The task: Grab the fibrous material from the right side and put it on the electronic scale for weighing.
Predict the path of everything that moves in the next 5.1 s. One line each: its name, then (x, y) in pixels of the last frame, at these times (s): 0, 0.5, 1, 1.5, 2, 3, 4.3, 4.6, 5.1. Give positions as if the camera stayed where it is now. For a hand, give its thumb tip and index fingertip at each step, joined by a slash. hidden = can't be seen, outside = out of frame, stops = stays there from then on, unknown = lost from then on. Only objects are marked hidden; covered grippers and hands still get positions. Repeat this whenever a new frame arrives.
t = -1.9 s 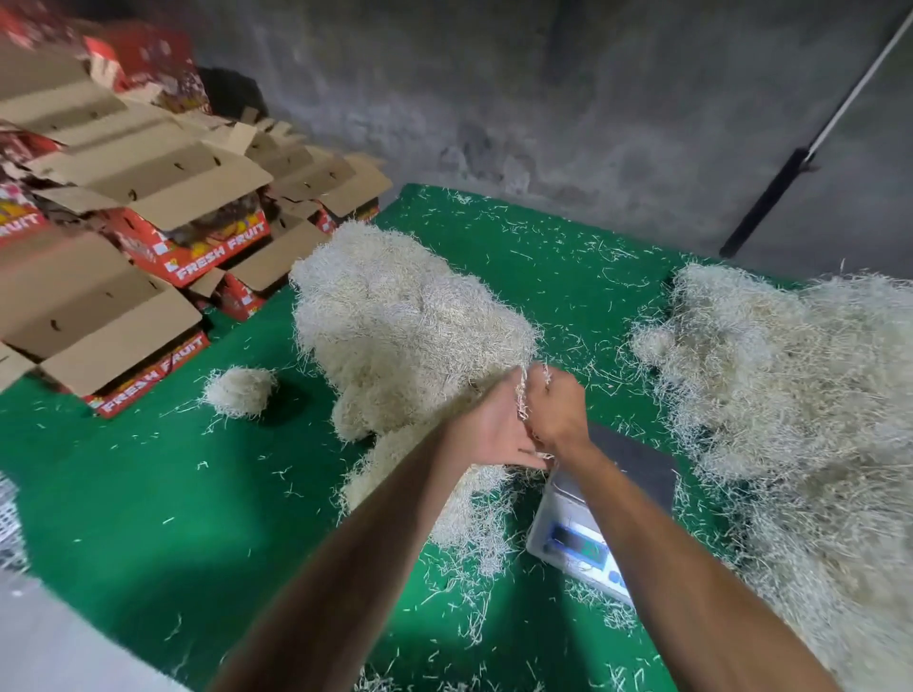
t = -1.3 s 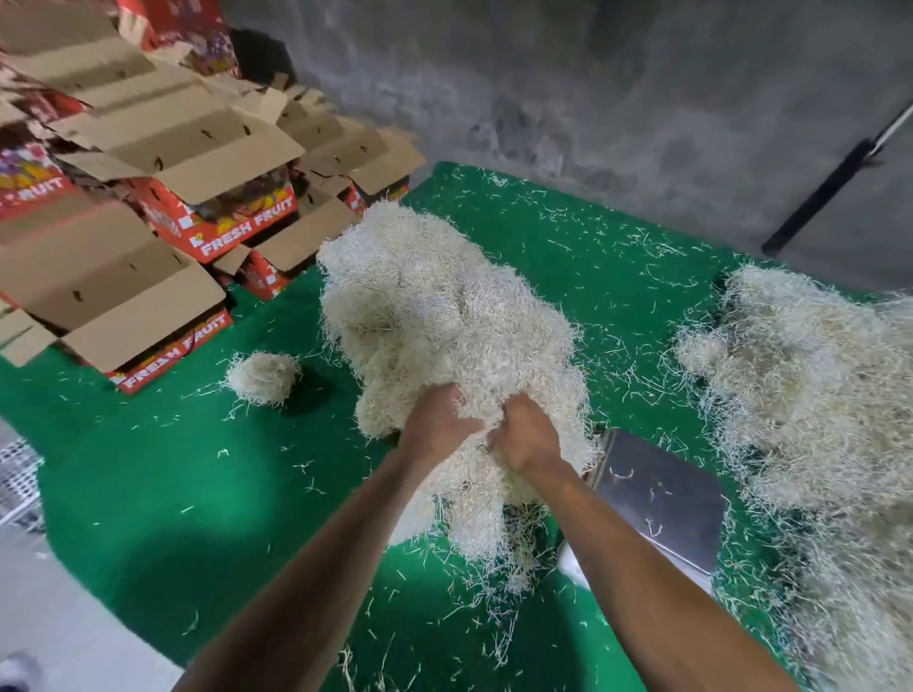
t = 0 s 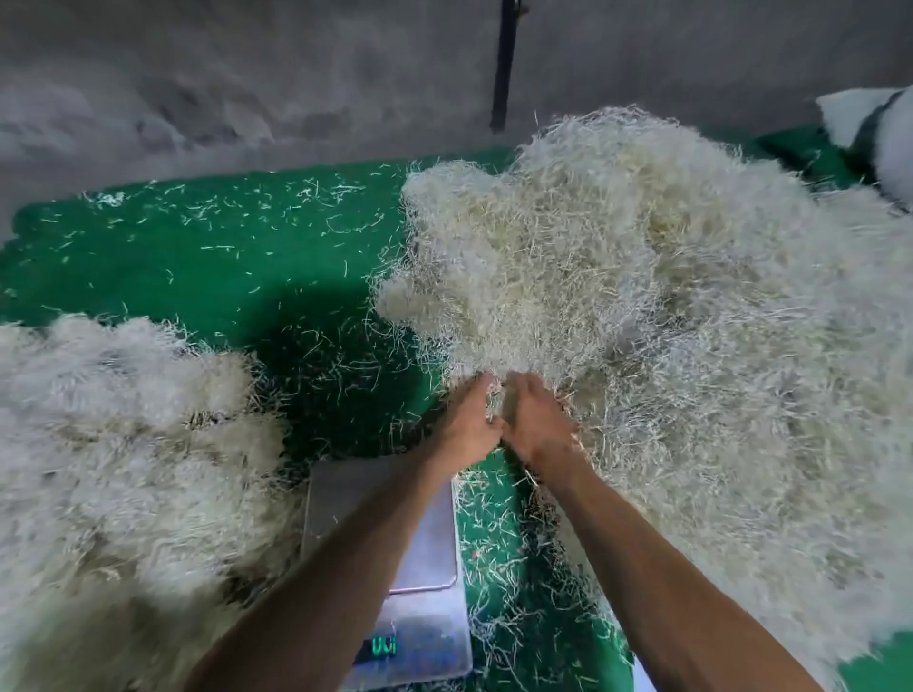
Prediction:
bunch of pale shredded fibers: (496, 388) (494, 415) (435, 515) (445, 488) (423, 391) (432, 366) (419, 358) (400, 353) (397, 352)
left hand: (500, 424)/(492, 369) (492, 410)/(473, 383) (440, 496)/(407, 493) (456, 454)/(366, 403) (400, 394)/(348, 353) (346, 364)/(394, 353) (363, 346)/(338, 320) (383, 379)/(352, 332) (375, 380)/(339, 335)
right hand: (499, 421)/(508, 386) (512, 414)/(501, 420) (454, 453)/(503, 432) (536, 457)/(512, 436) (592, 370)/(574, 369) (541, 307)/(539, 323) (502, 364)/(530, 351) (542, 378)/(571, 377) (567, 395)/(597, 406)

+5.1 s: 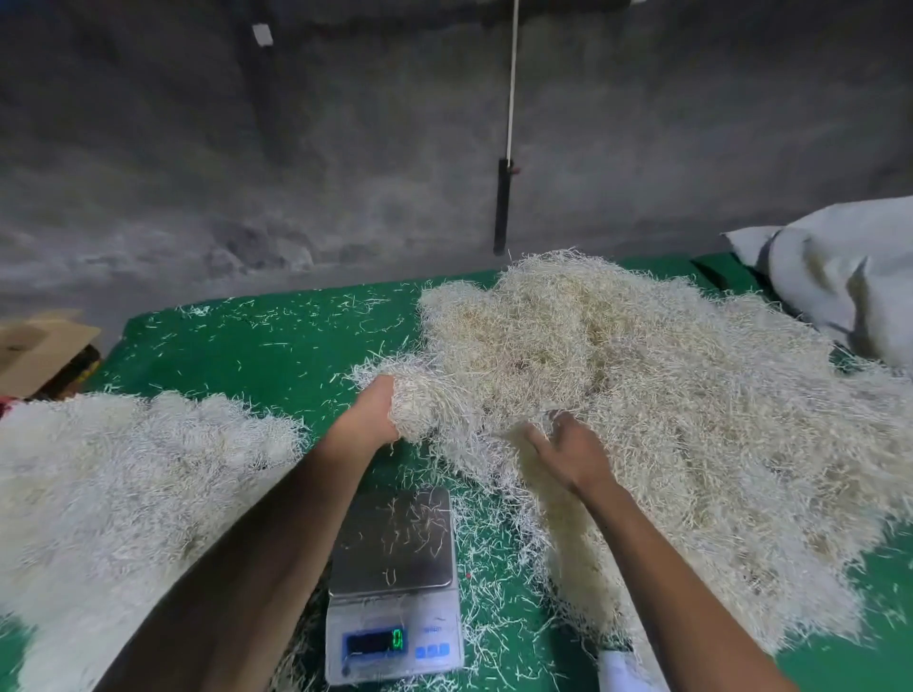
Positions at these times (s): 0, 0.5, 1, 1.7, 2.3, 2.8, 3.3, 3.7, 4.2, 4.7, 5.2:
bunch of pale shredded fibers: (411, 398) (431, 350) (412, 371) (278, 434) (307, 459) (398, 432) (381, 489) (363, 510) (372, 496) (381, 529) (381, 529)
left hand: (396, 414)/(374, 388) (402, 344)/(395, 330) (372, 346)/(376, 370) (235, 452)/(253, 457) (280, 454)/(298, 464) (390, 399)/(383, 421) (352, 466)/(350, 474) (339, 486)/(350, 482) (318, 505)/(298, 500) (297, 555)/(300, 553) outside
right hand: (523, 425)/(547, 436) (445, 408)/(476, 369) (484, 384)/(484, 360) (512, 424)/(512, 407) (523, 471)/(515, 452) (382, 427)/(415, 393) (418, 446)/(454, 431) (324, 513)/(363, 483) (405, 465)/(447, 459) (445, 514)/(449, 550) outside

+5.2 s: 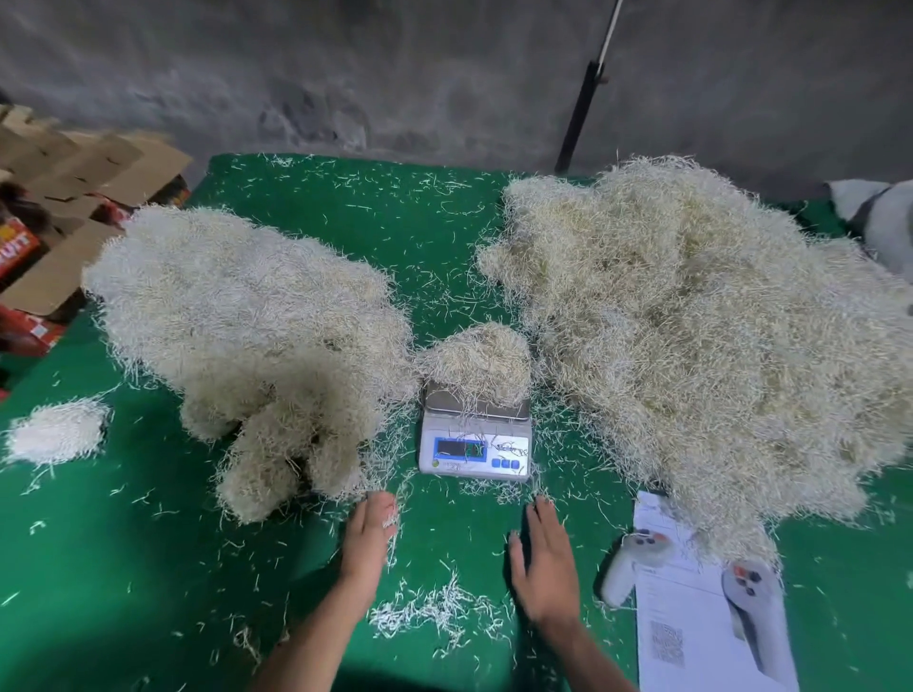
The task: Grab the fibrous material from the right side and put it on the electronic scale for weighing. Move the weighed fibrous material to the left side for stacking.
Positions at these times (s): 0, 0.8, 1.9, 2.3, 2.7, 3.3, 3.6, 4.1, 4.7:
bunch of pale shredded fibers: (479, 365) (479, 365) (453, 345) (447, 339) (422, 297) (441, 297) (434, 298) (446, 297) (464, 308)
left hand: (385, 498)/(399, 495) (401, 534)/(401, 493) (442, 317)/(444, 308) (432, 351)/(414, 333) (391, 314)/(389, 271) (425, 261)/(386, 237) (446, 257)/(402, 256) (440, 227)/(420, 245) (416, 251)/(417, 266)
right hand: (515, 532)/(532, 502) (501, 516)/(514, 501) (478, 361)/(482, 338) (500, 348)/(492, 337) (490, 351)/(499, 352) (484, 313)/(488, 307) (447, 275)/(450, 259) (467, 251)/(464, 287) (531, 252)/(523, 271)

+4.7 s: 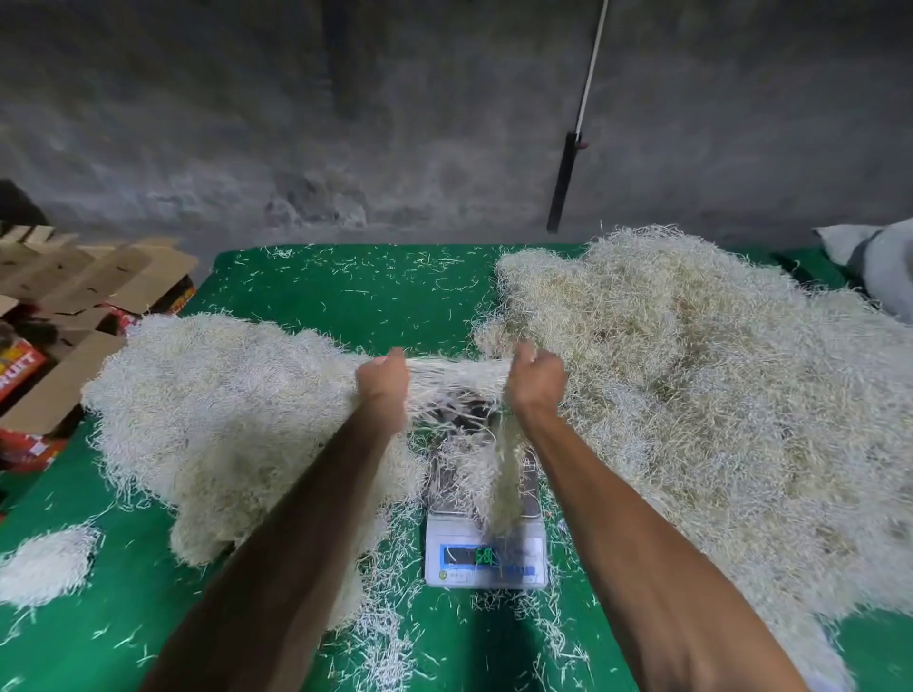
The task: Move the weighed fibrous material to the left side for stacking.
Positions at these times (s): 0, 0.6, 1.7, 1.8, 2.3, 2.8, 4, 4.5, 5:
bunch of pale shredded fibers: (459, 407) (469, 434) (503, 470) (498, 472) (503, 470) (491, 478) (457, 444) (453, 423) (331, 409)
left hand: (406, 352)/(408, 367) (369, 347)/(350, 364) (467, 465)/(471, 463) (461, 464)/(466, 466) (473, 445)/(466, 448) (453, 484)/(431, 435) (438, 466)/(440, 429) (452, 419)/(470, 397) (312, 397)/(346, 411)
right hand: (523, 344)/(516, 364) (513, 366)/(500, 410) (663, 306)/(674, 310) (679, 313)/(670, 315) (599, 395)/(604, 397) (496, 520)/(523, 440) (461, 461)/(464, 455) (451, 430)/(444, 405) (308, 408)/(322, 433)

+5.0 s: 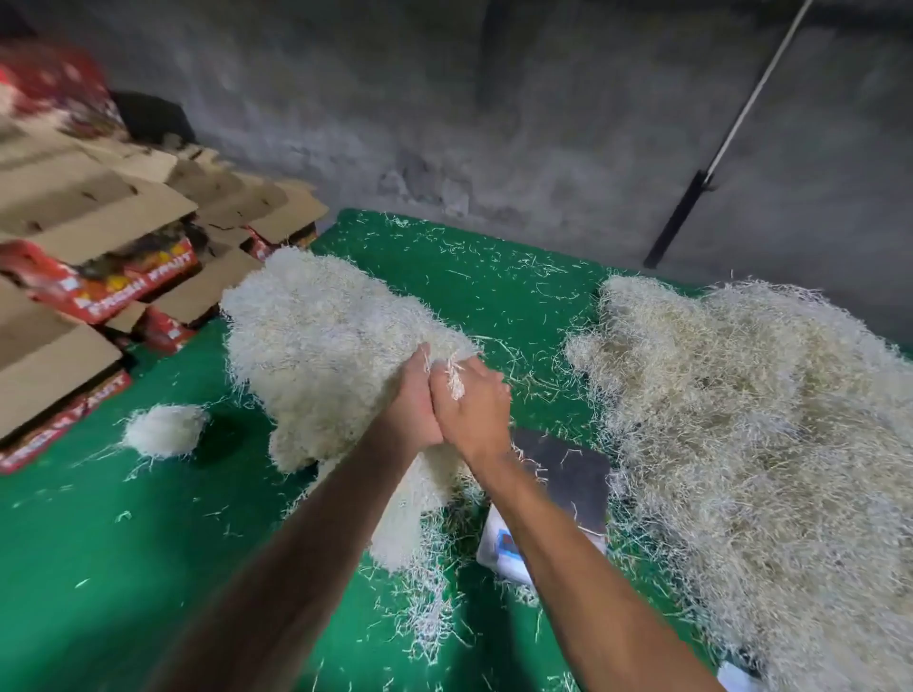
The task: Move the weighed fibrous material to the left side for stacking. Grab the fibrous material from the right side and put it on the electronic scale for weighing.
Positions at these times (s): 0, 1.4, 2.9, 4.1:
bunch of pale shredded fibers: hidden hidden (789, 322) (721, 407)
left hand: (442, 355)/(466, 376) (493, 430)/(489, 424) (861, 251)/(791, 247) (734, 386)/(710, 400)
right hand: (442, 362)/(441, 389) (492, 389)/(489, 405) (801, 464)/(823, 453) (769, 390)/(768, 376)

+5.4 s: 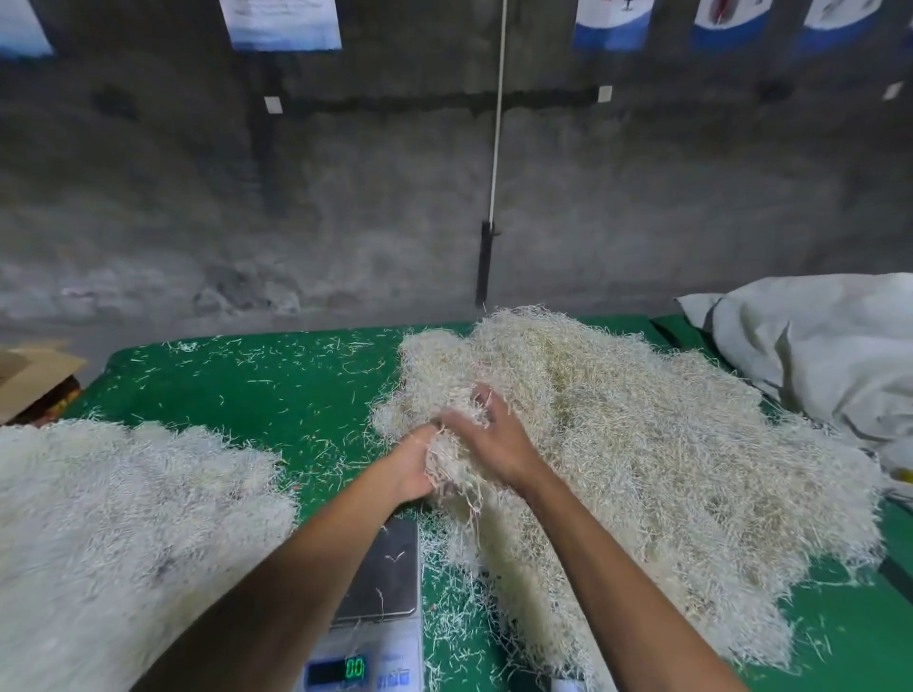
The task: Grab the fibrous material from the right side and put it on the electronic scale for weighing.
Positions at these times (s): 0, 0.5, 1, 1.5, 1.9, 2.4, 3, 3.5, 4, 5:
bunch of pale shredded fibers: (456, 454) (362, 509) (349, 556) (349, 556) (349, 556) (349, 556) (349, 556) (368, 548) (370, 543) (372, 556)
left hand: (452, 428)/(460, 444) (329, 510)/(314, 506) outside outside outside outside outside (380, 564)/(385, 511) (367, 534)/(363, 521) (364, 552)/(362, 524)
right hand: (443, 402)/(465, 376) (379, 503)/(396, 471) outside outside outside outside (366, 660)/(364, 656) (384, 557)/(384, 545) (415, 449)/(408, 454) (512, 398)/(521, 405)

